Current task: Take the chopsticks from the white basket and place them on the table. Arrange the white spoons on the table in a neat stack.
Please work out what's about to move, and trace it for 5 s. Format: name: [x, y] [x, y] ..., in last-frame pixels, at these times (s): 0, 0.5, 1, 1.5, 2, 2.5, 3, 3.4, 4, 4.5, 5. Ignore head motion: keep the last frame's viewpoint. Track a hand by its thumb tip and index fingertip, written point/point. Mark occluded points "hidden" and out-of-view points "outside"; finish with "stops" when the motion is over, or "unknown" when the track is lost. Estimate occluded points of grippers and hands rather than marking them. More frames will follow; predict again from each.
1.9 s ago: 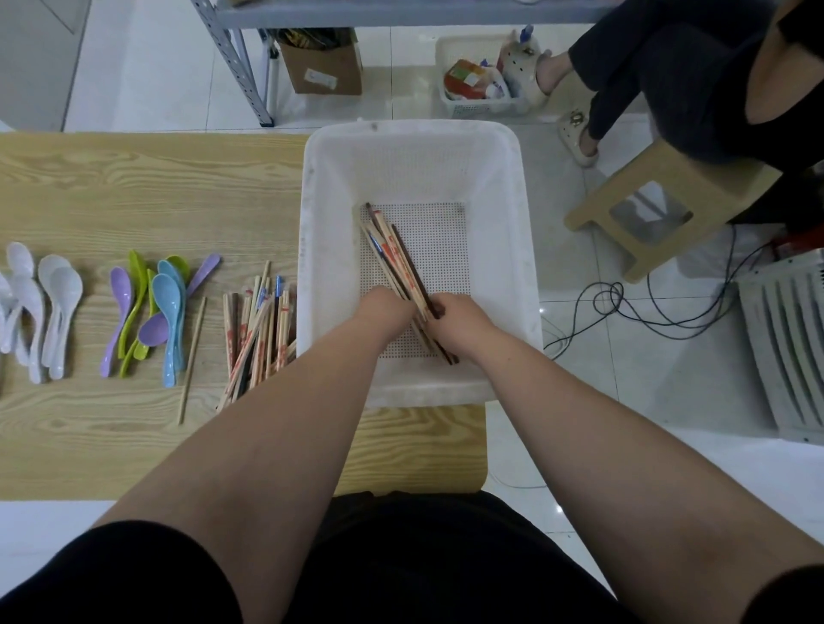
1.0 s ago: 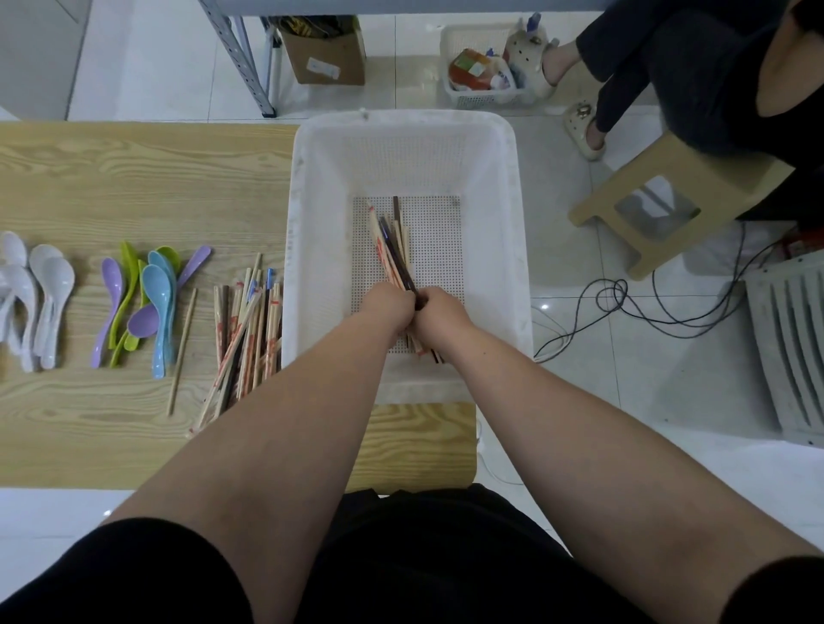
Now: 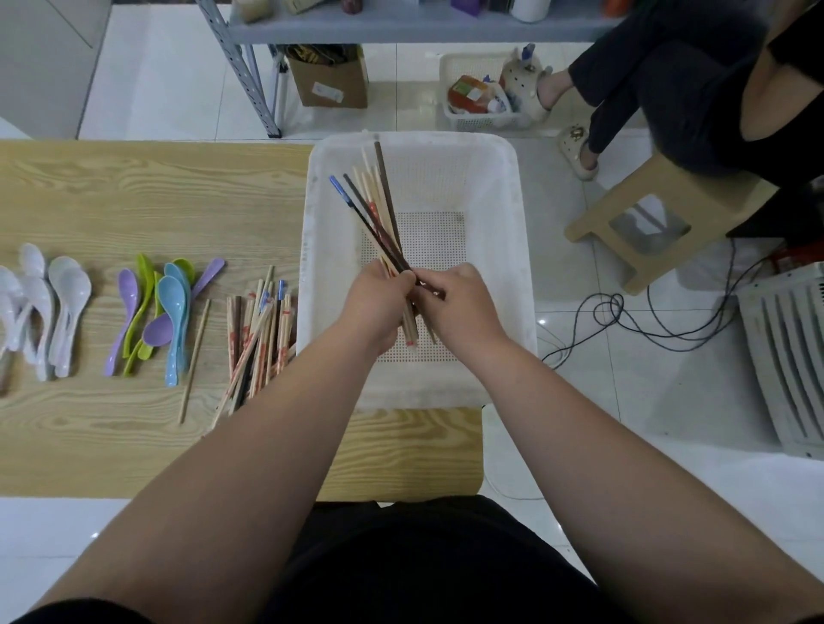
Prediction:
bundle of chopsticks: [391, 252] [296, 265] [270, 341] [288, 341] [272, 344] stops
left hand: [406, 278]/[406, 274] [279, 317]/[277, 299] [236, 360]/[243, 350] [230, 376]/[237, 332] [209, 390]/[221, 346] [156, 479]/[165, 438] outside outside outside outside outside
right hand: [413, 283]/[398, 272] [241, 270]/[259, 272] [246, 350]/[256, 344] [269, 373]/[298, 332] [257, 411]/[274, 353] [234, 473]/[242, 464] outside/[83, 597] outside outside outside outside

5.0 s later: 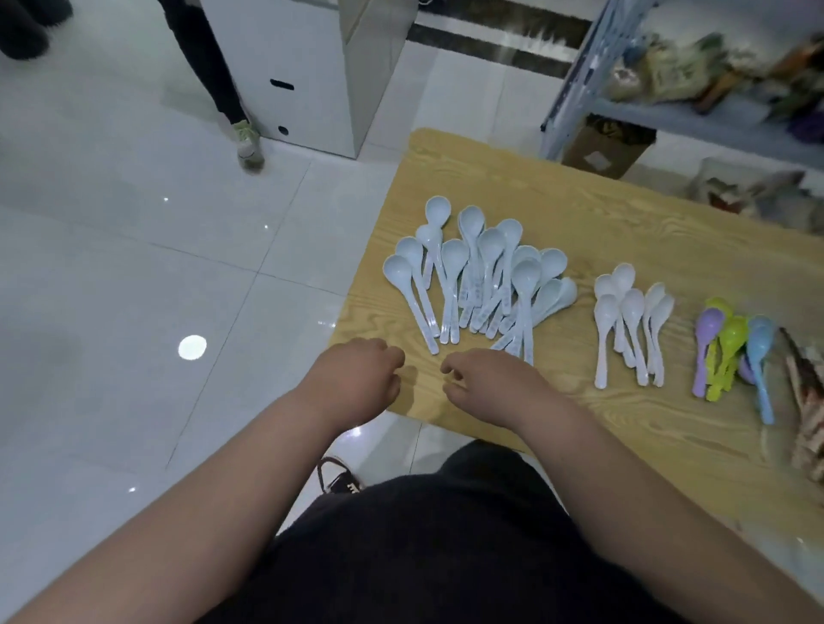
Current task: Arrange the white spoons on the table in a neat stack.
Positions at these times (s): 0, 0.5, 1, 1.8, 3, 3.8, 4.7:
bunch of white spoons: hidden [525, 299] [530, 302] [481, 272] [361, 317] [499, 215] [500, 197]
left hand: [397, 366]/[393, 359] [453, 330]/[453, 330] [497, 236]/[491, 219] [460, 248]/[465, 246] [348, 283]/[366, 276] [471, 201]/[484, 194] [480, 198]/[483, 164]
right hand: [442, 380]/[439, 365] [521, 334]/[526, 321] [532, 331]/[534, 321] [500, 302]/[492, 317] [374, 350]/[382, 366] [523, 225]/[517, 215] [515, 207]/[522, 185]

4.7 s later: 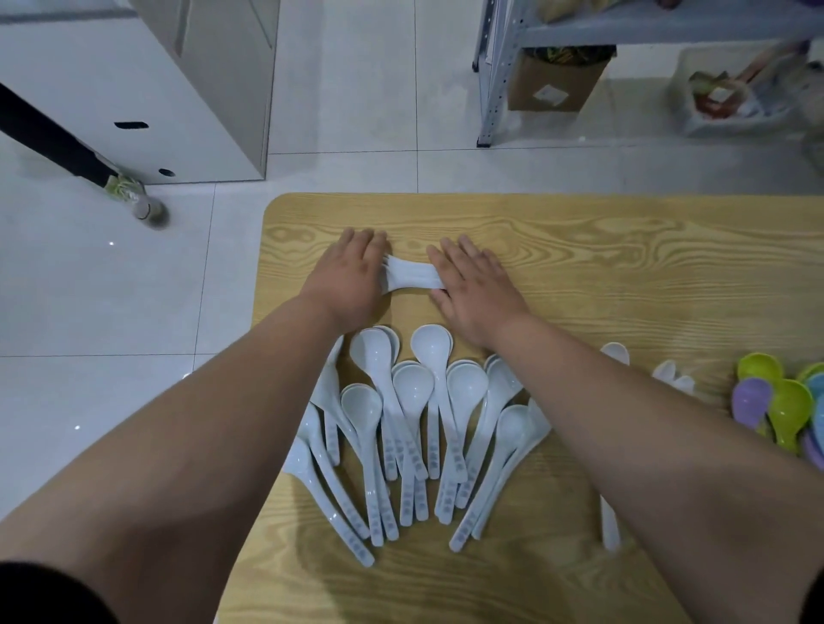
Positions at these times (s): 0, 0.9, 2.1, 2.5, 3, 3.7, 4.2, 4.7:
bunch of white spoons: hidden hidden [321, 544] outside outside outside outside [444, 567]
left hand: [381, 283]/[373, 230] [365, 347]/[359, 320] [270, 514]/[270, 513] [215, 568]/[215, 541] [158, 597]/[163, 585] [159, 622]/[177, 569] [337, 578]/[327, 564] [382, 577]/[419, 549]
right hand: [433, 288]/[435, 244] [449, 414]/[455, 379] [356, 591]/[346, 574] outside [330, 542]/[316, 513] outside outside [484, 590]/[493, 565]

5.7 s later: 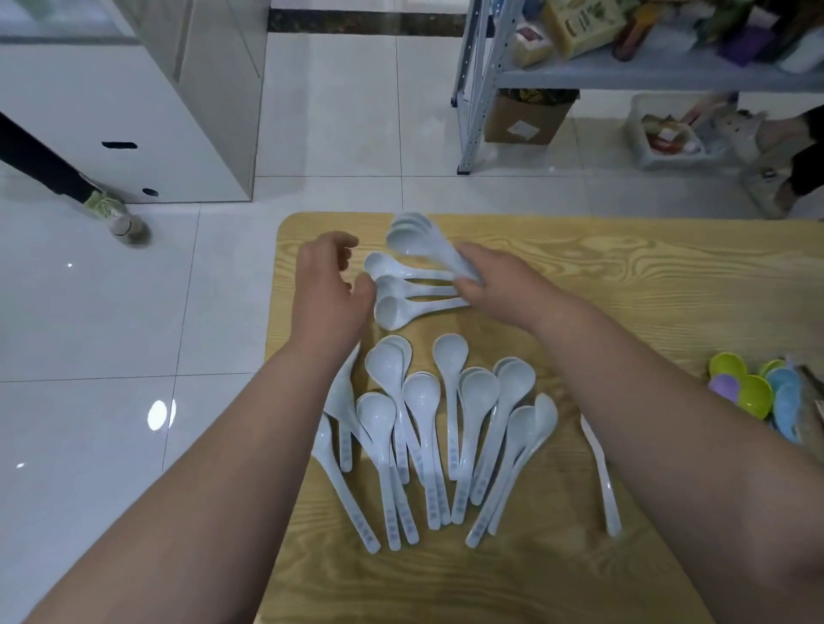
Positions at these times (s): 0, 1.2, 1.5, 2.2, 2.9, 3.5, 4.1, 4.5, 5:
bunch of white spoons: [417, 291] [411, 284] [416, 283] [426, 284] [430, 291] stops
bunch of white spoons: [435, 247] [409, 265] [415, 266] [424, 267] [430, 273] [434, 275] [429, 271] stops
left hand: [363, 277]/[358, 242] [390, 289]/[376, 238] [397, 289]/[387, 244] [403, 296]/[393, 257] [415, 299]/[412, 243] [426, 306]/[416, 250] [420, 294]/[412, 246] [421, 299]/[408, 241] [415, 302]/[407, 248]
right hand: [458, 279]/[449, 260] [425, 294]/[424, 256] [423, 292]/[432, 259] [438, 292]/[449, 262] [437, 301]/[443, 262] [434, 308]/[442, 255] [435, 297]/[443, 252] [433, 302]/[442, 248] [434, 306]/[439, 251]

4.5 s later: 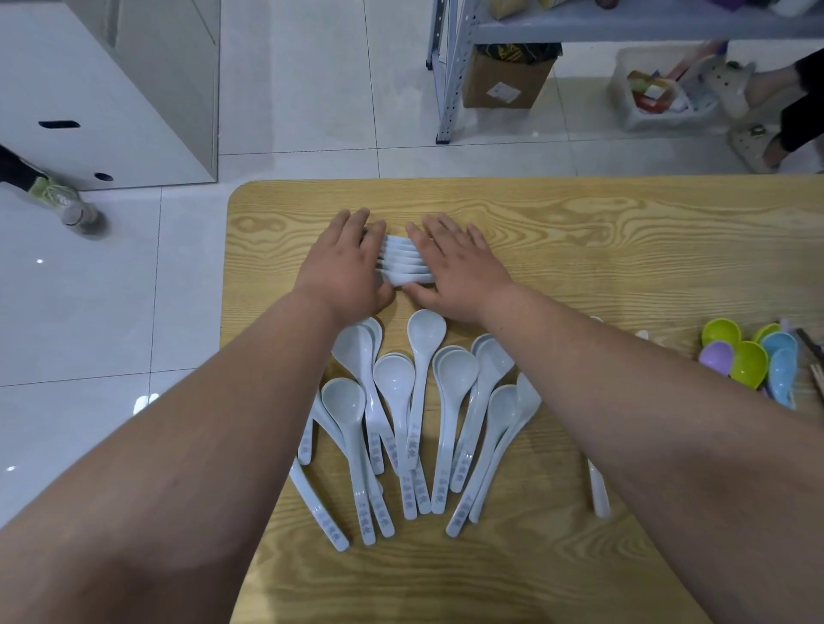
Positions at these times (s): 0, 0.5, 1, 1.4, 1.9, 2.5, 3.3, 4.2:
bunch of white spoons: [353, 449] [353, 449] [353, 449] [353, 449] [353, 449] [337, 440] [298, 560] outside
white spoon: [309, 494] [309, 494] [309, 494] [309, 494] [293, 507] [271, 541] outside outside
left hand: [391, 279]/[374, 215] [384, 284]/[372, 223] [343, 344]/[339, 309] [323, 512]/[319, 470] [257, 469]/[236, 418] [225, 471]/[242, 446] [221, 546]/[248, 531] [492, 538]/[464, 495]
right hand: [405, 282]/[413, 222] [406, 286]/[410, 224] [421, 329]/[418, 287] [436, 484]/[422, 448] [358, 492]/[381, 451] [358, 460]/[361, 419] [313, 590]/[305, 561] outside

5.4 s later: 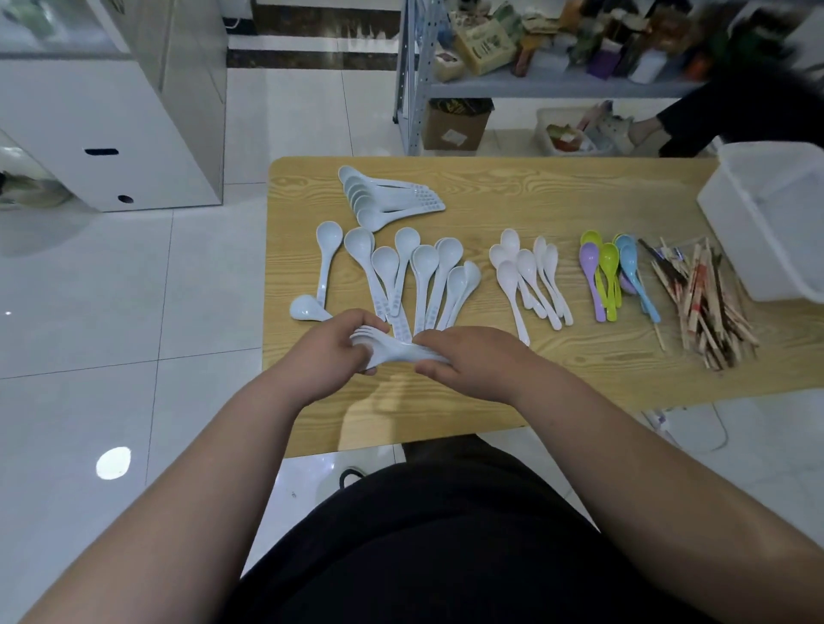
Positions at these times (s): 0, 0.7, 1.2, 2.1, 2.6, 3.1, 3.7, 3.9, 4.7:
bunch of white spoons: [394, 349] [402, 249] [401, 147] [375, 182] [378, 184] [386, 186] stops
white spoon: [391, 356] [399, 259] [402, 144] hidden hidden hidden hidden hidden hidden
left hand: [361, 348]/[388, 328] [380, 250]/[387, 241] [376, 230]/[372, 209] [365, 217]/[359, 196] [378, 219]/[359, 170] [380, 223]/[365, 178] [384, 219]/[367, 173] [385, 223]/[366, 173] [395, 215]/[379, 179]
right hand: [417, 361]/[419, 344] [419, 260]/[407, 246] [416, 157]/[414, 152] [387, 221]/[384, 186] [388, 219]/[389, 184] [395, 213]/[397, 185] [398, 219]/[399, 183] [399, 214]/[401, 180] [400, 212]/[399, 178]

